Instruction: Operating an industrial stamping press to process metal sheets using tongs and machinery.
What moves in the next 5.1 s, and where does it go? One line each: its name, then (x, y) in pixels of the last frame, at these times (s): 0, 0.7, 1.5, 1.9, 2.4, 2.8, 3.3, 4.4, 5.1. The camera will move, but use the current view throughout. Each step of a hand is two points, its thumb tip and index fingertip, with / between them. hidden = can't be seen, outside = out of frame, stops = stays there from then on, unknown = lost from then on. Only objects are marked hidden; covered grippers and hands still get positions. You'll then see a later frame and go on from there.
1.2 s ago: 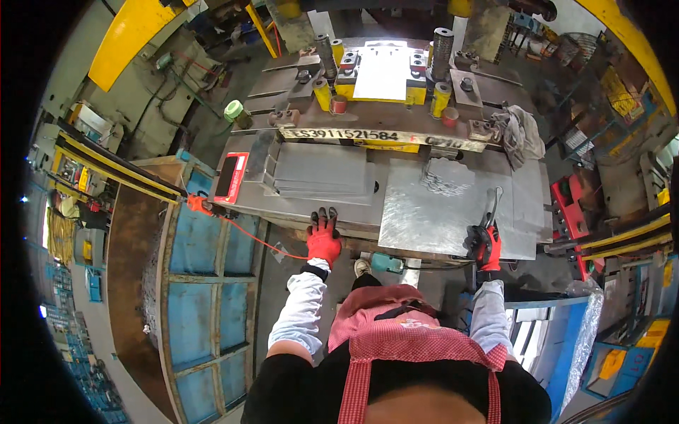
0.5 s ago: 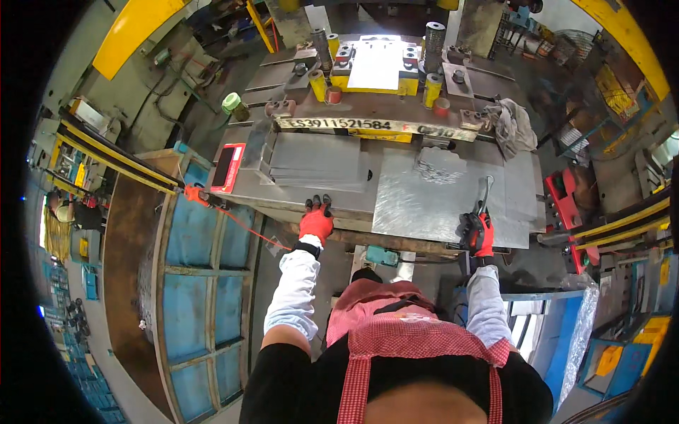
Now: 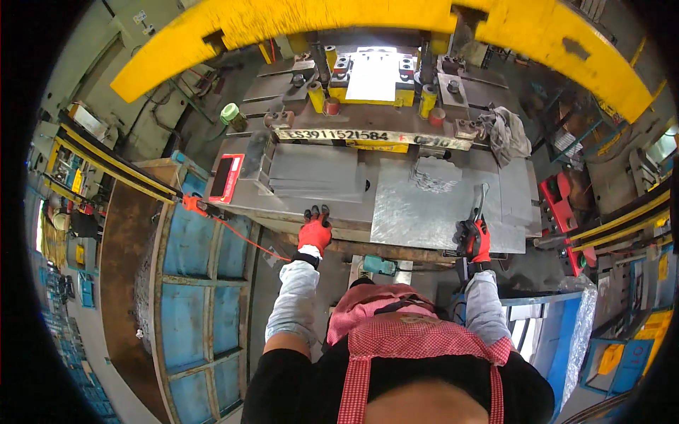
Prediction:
metal tongs: (478, 206) (479, 208) (395, 68) (430, 92) (464, 192) (406, 190) (415, 120) (486, 214) (482, 212)
rectangular metal sheet: (372, 76) (372, 76) (372, 76) (372, 76) (356, 90) (344, 183) (384, 123) (372, 86) (366, 86)
small stamped metal piece: hidden hidden hidden (398, 66) (436, 171) stops
left hand: (329, 226)/(326, 212) (328, 226)/(323, 211) (354, 167)/(354, 170) (366, 103)/(381, 104) (342, 115)/(342, 108) (320, 148)/(329, 142) (308, 118)/(329, 113) (356, 110)/(377, 114) (354, 110)/(373, 113)
right hand: (471, 222)/(470, 222) (470, 222)/(470, 218) (409, 97)/(404, 92) (433, 130)/(432, 120) (459, 217)/(462, 204) (427, 221)/(428, 186) (426, 152)/(423, 139) (478, 229)/(476, 230) (477, 229)/(477, 230)

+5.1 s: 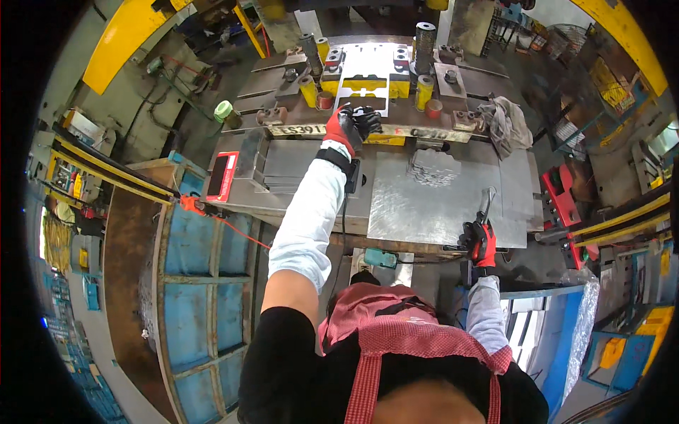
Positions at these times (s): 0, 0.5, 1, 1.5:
rectangular metal sheet: (365, 78) (365, 78) (370, 93) (371, 80)

